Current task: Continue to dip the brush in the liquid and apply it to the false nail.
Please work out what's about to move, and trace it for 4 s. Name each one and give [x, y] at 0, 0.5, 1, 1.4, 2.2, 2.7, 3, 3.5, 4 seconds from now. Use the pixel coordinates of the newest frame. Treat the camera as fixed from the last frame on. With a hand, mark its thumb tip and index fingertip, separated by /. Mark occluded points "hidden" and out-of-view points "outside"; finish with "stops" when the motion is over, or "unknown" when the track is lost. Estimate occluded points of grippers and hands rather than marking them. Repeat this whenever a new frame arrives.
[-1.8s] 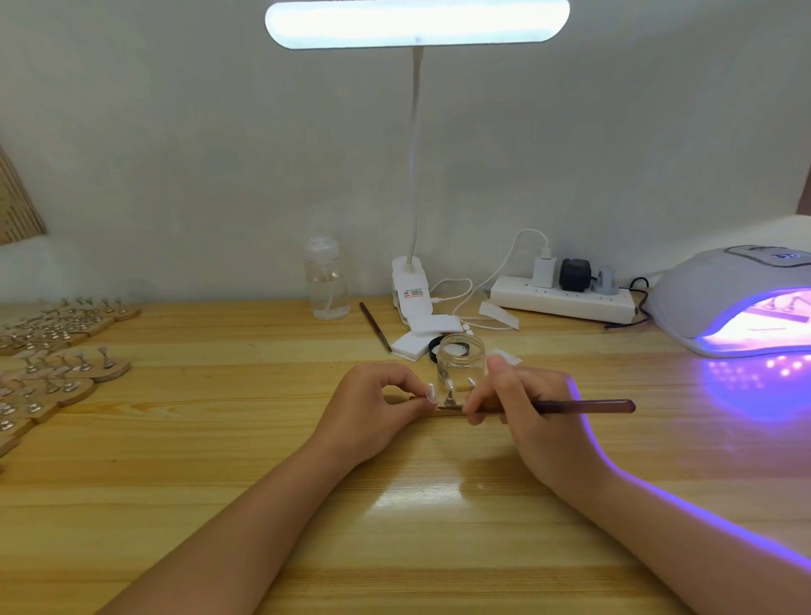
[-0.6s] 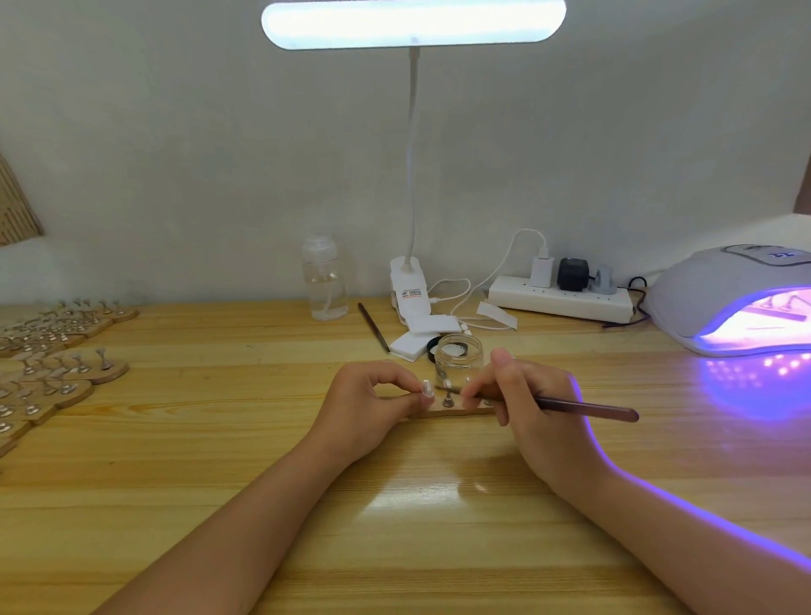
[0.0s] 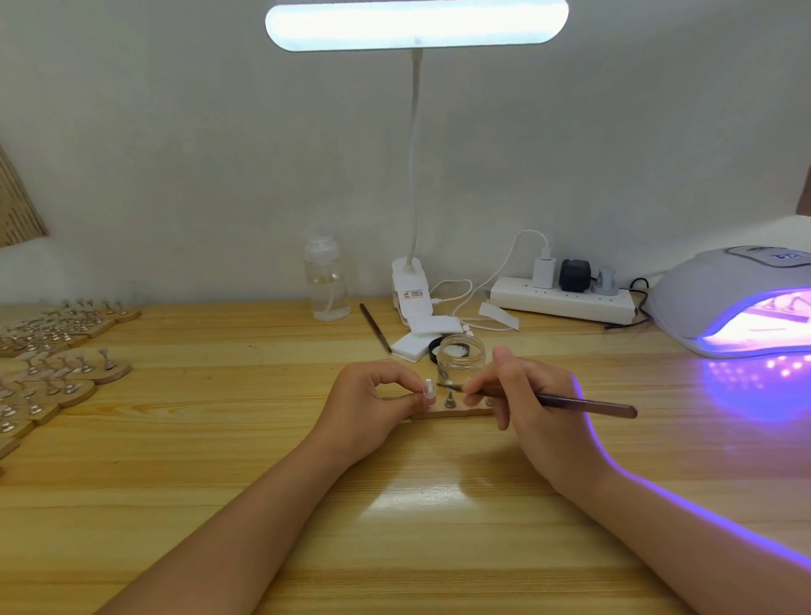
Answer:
brown-handled nail brush: [537, 398] [539, 406] [535, 407] [526, 408] [532, 412] [544, 407] [540, 404] [556, 395] [571, 383]
left hand: [436, 399]/[433, 395] [437, 400]/[441, 396] [436, 395]/[445, 385] [432, 394]/[442, 385] [431, 396]/[439, 387] [436, 394]/[442, 386] [439, 391]/[440, 386] [443, 400]/[437, 393] [447, 413]/[436, 397]
right hand: [495, 347]/[459, 391] [484, 345]/[461, 401] [480, 352]/[460, 405] [474, 357]/[454, 397] [481, 357]/[453, 397] [489, 352]/[465, 404] [486, 347]/[465, 411] [518, 342]/[478, 386] [538, 326]/[497, 373]

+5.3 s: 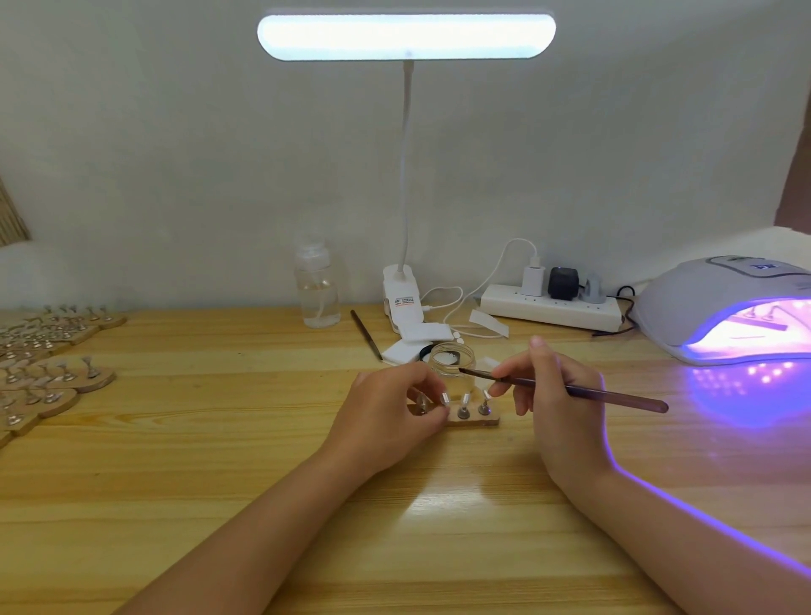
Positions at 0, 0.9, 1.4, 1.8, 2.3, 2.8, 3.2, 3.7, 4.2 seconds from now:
brown-handled nail brush: [564, 388] [558, 358] [490, 302] [485, 302] [526, 296] [540, 361] [530, 389] [523, 399] [518, 397]
false nail on metal stand: [445, 401] [431, 376] stops
left hand: [453, 406]/[451, 403] [438, 386]/[439, 383] [434, 383]/[439, 374] [433, 381]/[437, 374] [435, 382]/[441, 371] [431, 379]/[438, 368] stops
right hand: [531, 334]/[493, 374] [506, 309]/[488, 334] [445, 284]/[476, 319] [445, 284]/[468, 321] [503, 267]/[505, 309] [503, 298]/[459, 348] [490, 332]/[450, 386] [481, 342]/[449, 385] [484, 342]/[450, 380]

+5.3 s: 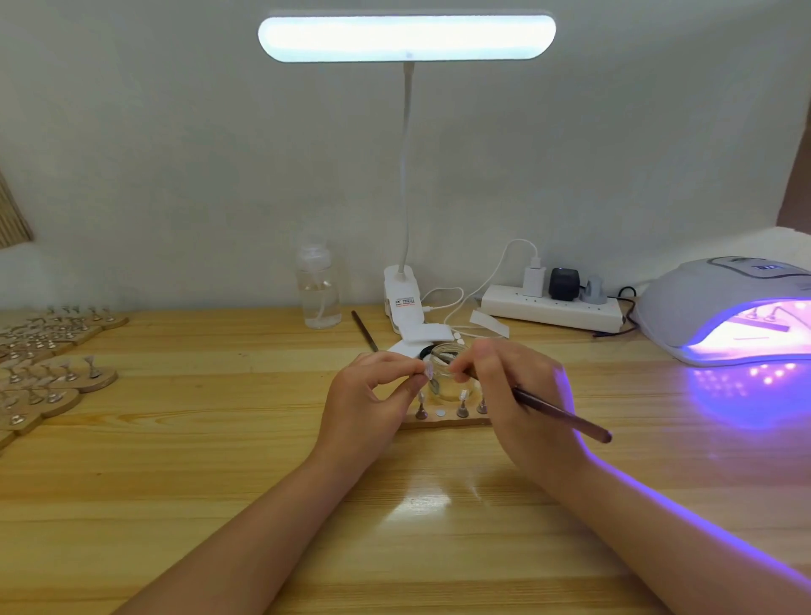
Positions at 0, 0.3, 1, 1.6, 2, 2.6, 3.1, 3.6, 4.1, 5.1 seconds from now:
brown-handled nail brush: [521, 396] [517, 395] [530, 394] [532, 397] [517, 396] [541, 391] [523, 411] [514, 405] [521, 401] [529, 401]
right hand: [486, 339]/[448, 375] [483, 340]/[444, 379] [489, 337]/[450, 389] [489, 339]/[451, 386] [484, 340]/[446, 380] [511, 337]/[463, 376] [486, 354]/[447, 398] [483, 349]/[446, 381] [487, 345]/[449, 380] [489, 346]/[447, 392]

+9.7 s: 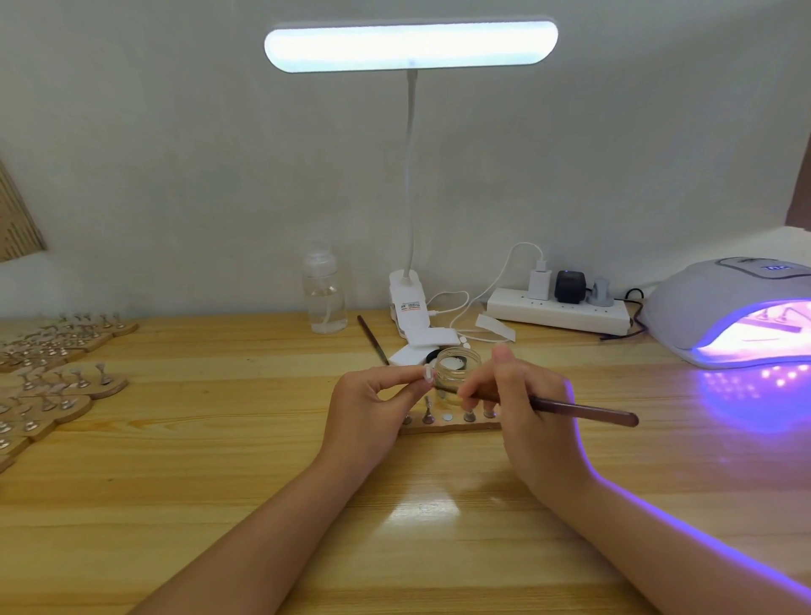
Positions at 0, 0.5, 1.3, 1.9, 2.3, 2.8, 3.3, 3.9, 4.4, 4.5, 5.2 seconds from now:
brown-handled nail brush: [535, 403] [530, 399] [528, 401] [520, 410] [527, 409] [516, 409] [525, 407] [530, 402] [527, 414] [516, 411] [559, 385]
right hand: [498, 348]/[453, 391] [488, 337]/[452, 394] [487, 344]/[454, 385] [480, 352]/[448, 382] [480, 352]/[453, 395] [474, 351]/[444, 388] [488, 350]/[451, 387] [488, 339]/[455, 385] [486, 355]/[450, 392] [480, 354]/[447, 385] [537, 324]/[487, 343]

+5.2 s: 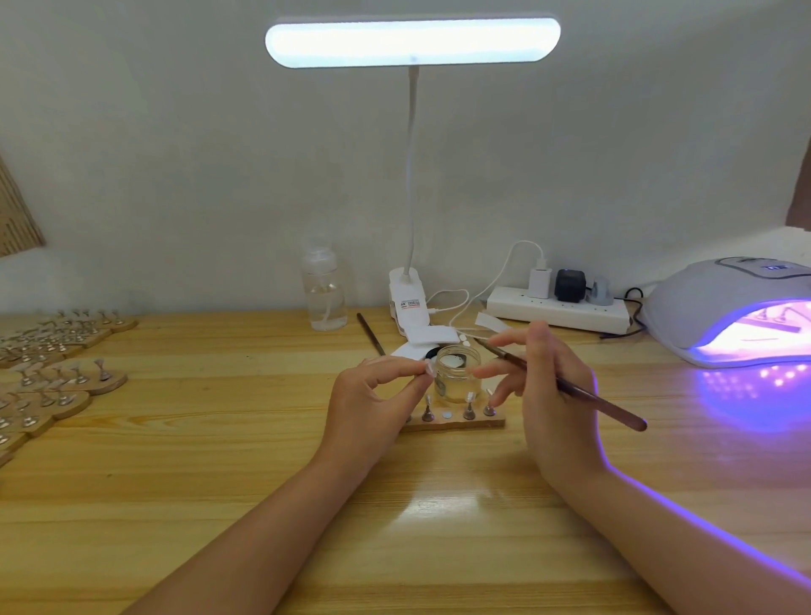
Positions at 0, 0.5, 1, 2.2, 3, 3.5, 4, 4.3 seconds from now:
brown-handled nail brush: [559, 383] [499, 407] [498, 414] [507, 425] [497, 415] [540, 303] [483, 311] [484, 309]
false nail on metal stand: [431, 369] [443, 379] [449, 395] [442, 404] stops
false nail on metal stand: [470, 404] [470, 404] hidden [467, 404] [450, 387] [433, 376] [428, 371] [427, 371]
left hand: [433, 377]/[442, 367] [453, 391]/[457, 375] [461, 420]/[428, 353] [447, 419]/[430, 365] [453, 398]/[459, 366] [438, 386]/[445, 373] [431, 382]/[440, 368] [432, 381]/[438, 374]
right hand: [538, 322]/[488, 341] [433, 389]/[441, 366] [441, 401]/[450, 383] [455, 414]/[464, 396] [441, 395]/[448, 372] [494, 277]/[473, 308] [433, 317]/[464, 333] [436, 310]/[466, 327]

